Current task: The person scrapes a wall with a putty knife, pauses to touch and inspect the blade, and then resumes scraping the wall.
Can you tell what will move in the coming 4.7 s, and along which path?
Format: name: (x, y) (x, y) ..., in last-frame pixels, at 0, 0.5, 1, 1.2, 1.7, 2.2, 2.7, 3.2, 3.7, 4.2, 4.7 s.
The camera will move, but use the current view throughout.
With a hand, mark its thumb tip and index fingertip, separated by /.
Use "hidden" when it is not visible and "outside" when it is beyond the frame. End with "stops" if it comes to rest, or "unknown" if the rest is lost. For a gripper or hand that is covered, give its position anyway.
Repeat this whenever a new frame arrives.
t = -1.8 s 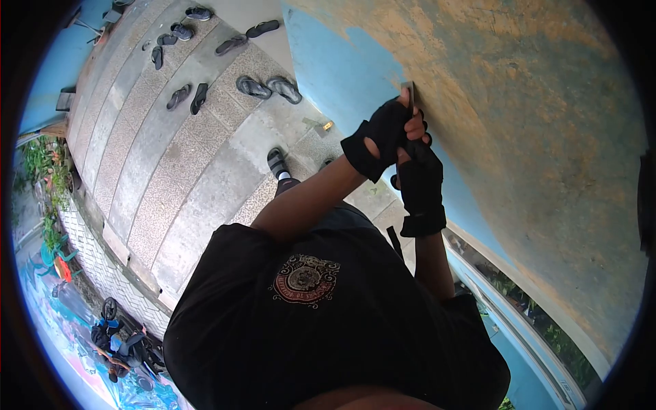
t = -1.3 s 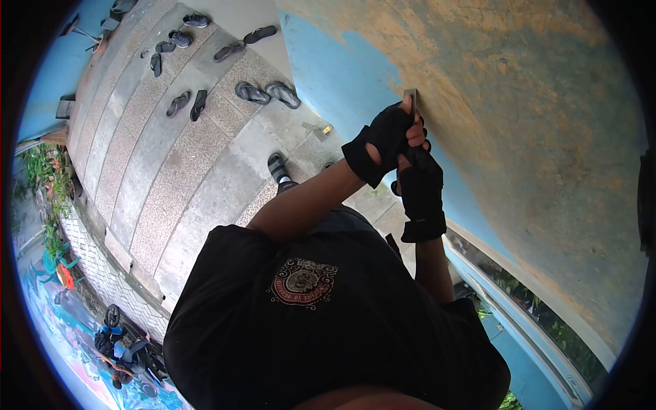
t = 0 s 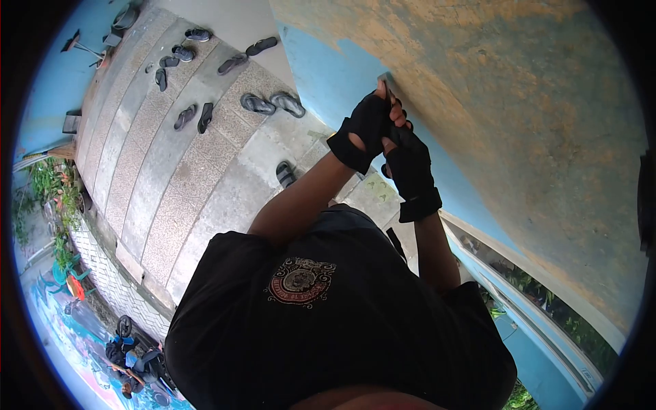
putty knife with black handle: (390, 113) (349, 145) (329, 141) (301, 144) (259, 145) (280, 128) (356, 146) (404, 126) (401, 119) stops
left hand: (375, 81)/(391, 102) (350, 111)/(355, 128) (360, 133)/(347, 121) (320, 124)/(321, 118) (276, 122)/(278, 121) (261, 100)/(292, 113) (350, 120)/(366, 145) (393, 97)/(407, 120) (385, 94)/(399, 114) (392, 99)/(403, 122) (383, 93)/(399, 115)
right hand: (388, 140)/(389, 137) (478, 164)/(421, 114) (465, 165)/(394, 103) (434, 166)/(361, 103) (376, 179)/(305, 110) (275, 180)/(282, 176) (349, 189)/(349, 170) (399, 161)/(400, 161) (395, 153)/(394, 153) (394, 163)/(395, 156) (398, 157)/(398, 154)

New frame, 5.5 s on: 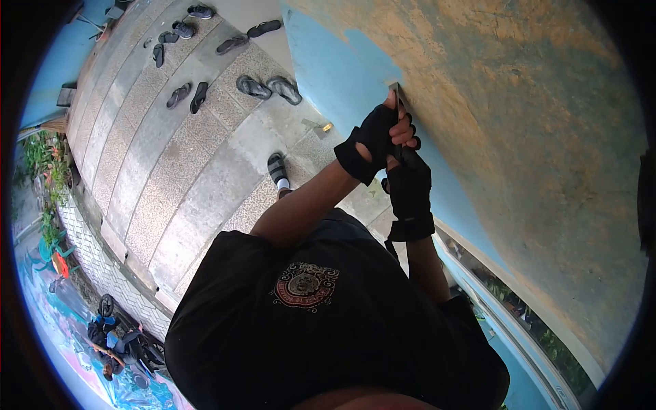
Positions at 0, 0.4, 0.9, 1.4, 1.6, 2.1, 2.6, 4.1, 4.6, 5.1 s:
putty knife with black handle: (397, 119) (394, 114) (409, 125) (406, 121) (401, 115) (409, 122) (414, 125) (402, 116) (400, 116) (378, 100)
left hand: (387, 91)/(398, 115) (383, 84)/(398, 109) (395, 94)/(409, 119) (394, 91)/(408, 118) (391, 86)/(403, 115) (403, 93)/(413, 124) (405, 94)/(416, 124) (392, 89)/(406, 113) (389, 84)/(401, 109) (365, 73)/(378, 92)
right hand: (390, 156)/(389, 160) (385, 149)/(384, 150) (397, 163)/(397, 169) (396, 160)/(395, 158) (392, 159)/(393, 156) (397, 162)/(397, 161) (403, 164)/(401, 164) (394, 156)/(394, 156) (389, 152)/(390, 157) (376, 135)/(381, 135)

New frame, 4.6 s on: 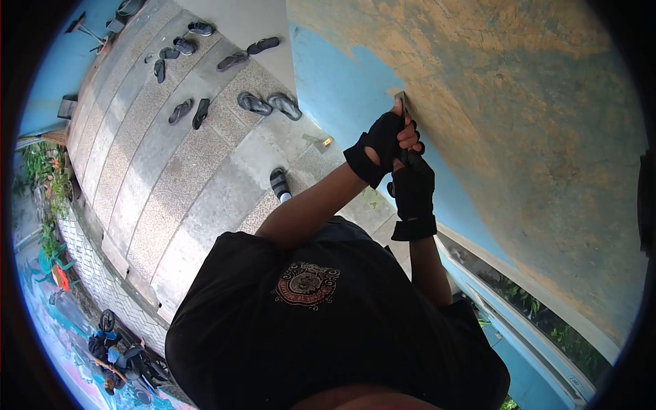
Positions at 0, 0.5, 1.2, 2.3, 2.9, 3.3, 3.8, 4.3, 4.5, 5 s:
putty knife with black handle: (403, 124) (382, 110) (372, 107) (323, 158) (343, 216) (354, 293) (362, 311) (362, 282) (345, 243) (353, 176)
left hand: (392, 96)/(404, 117) (370, 86)/(382, 103) (345, 121)/(351, 126) (275, 136)/(284, 134) (293, 254)/(330, 210) (325, 303)/(340, 250) (337, 315)/(341, 260) (327, 282)/(320, 214) (326, 266)/(328, 194) (324, 184)/(315, 120)
right hand: (394, 158)/(395, 162) (381, 142)/(386, 142) (373, 127)/(377, 105) (318, 176)/(327, 159) (334, 236)/(343, 215) (336, 303)/(352, 290) (347, 321)/(360, 305) (344, 293)/(358, 276) (334, 260)/(345, 241) (341, 196)/(358, 174)

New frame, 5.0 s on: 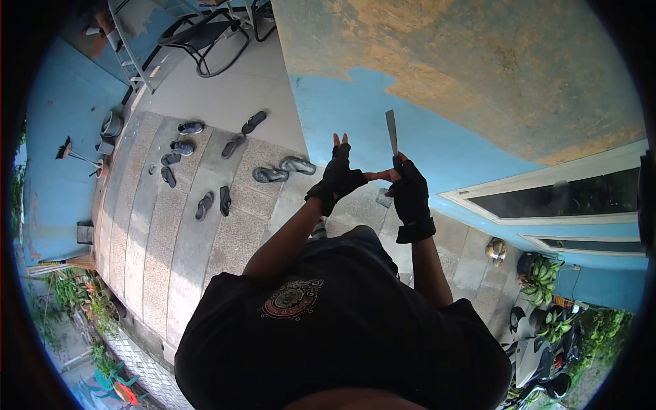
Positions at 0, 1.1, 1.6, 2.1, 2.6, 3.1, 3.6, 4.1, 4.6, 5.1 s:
putty knife with black handle: (395, 152) (404, 105) (404, 104) (417, 108) (411, 102) (409, 100) (403, 98) (407, 100) (412, 101) (414, 106)
left hand: (375, 178)/(345, 135) (388, 95)/(408, 105) (387, 92)/(406, 104) (400, 93)/(419, 106) (393, 92)/(414, 104) (393, 89)/(413, 100) (385, 86)/(405, 96) (393, 87)/(412, 99) (396, 87)/(414, 99) (397, 90)/(415, 104)
right hand: (394, 169)/(397, 150) (416, 131)/(413, 128) (413, 128)/(409, 121) (424, 133)/(420, 128) (420, 129)/(418, 124) (419, 128)/(416, 122) (418, 125)/(414, 120) (417, 126)/(414, 118) (418, 121)/(416, 120) (419, 132)/(417, 124)

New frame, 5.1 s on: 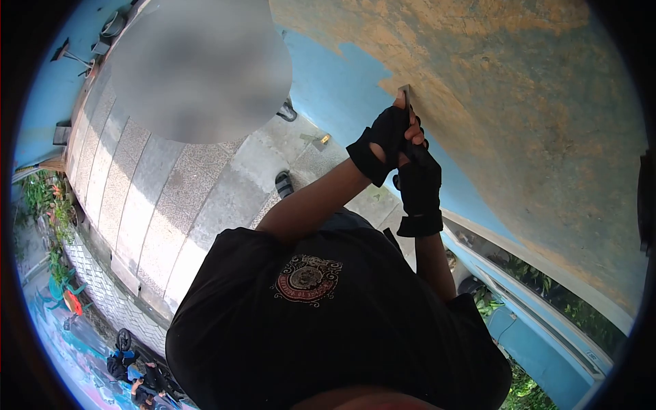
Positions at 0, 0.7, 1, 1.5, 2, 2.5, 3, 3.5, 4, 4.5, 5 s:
putty knife with black handle: (407, 119) (399, 108) (399, 101) (402, 104) (405, 109) (404, 111) (394, 102) (397, 110) (390, 100) (394, 101) (396, 103)
left hand: (394, 91)/(409, 118) (385, 82)/(401, 110) (382, 75)/(401, 99) (390, 78)/(408, 104) (390, 80)/(407, 111) (389, 83)/(407, 112) (376, 73)/(394, 98) (383, 81)/(400, 108) (378, 75)/(394, 100) (382, 76)/(399, 102) (379, 70)/(396, 97)
right hand: (398, 151)/(401, 140) (391, 144)/(393, 133) (394, 136)/(394, 127) (396, 137)/(397, 130) (395, 139)/(397, 131) (396, 142)/(397, 133) (390, 137)/(392, 127) (392, 146)/(392, 135) (387, 135)/(388, 125) stops

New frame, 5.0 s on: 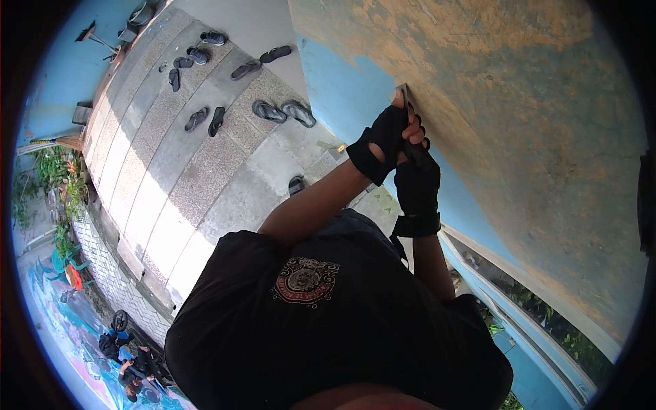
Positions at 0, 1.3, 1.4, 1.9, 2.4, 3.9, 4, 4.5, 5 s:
putty knife with black handle: (406, 118) (409, 123) (398, 110) (427, 151) (408, 138) (331, 253) (335, 261) (352, 276) (312, 195)
left hand: (391, 85)/(406, 112) (397, 91)/(410, 118) (385, 82)/(401, 106) (394, 126)/(410, 144) (336, 138)/(345, 134) (329, 240)/(338, 248) (333, 249)/(342, 256) (353, 267)/(362, 267) (314, 177)/(325, 187)
right hand: (397, 148)/(400, 140) (400, 155)/(403, 146) (393, 143)/(395, 132) (423, 182)/(427, 153) (402, 163)/(402, 144) outside outside (391, 307)/(391, 291) (357, 237)/(360, 209)

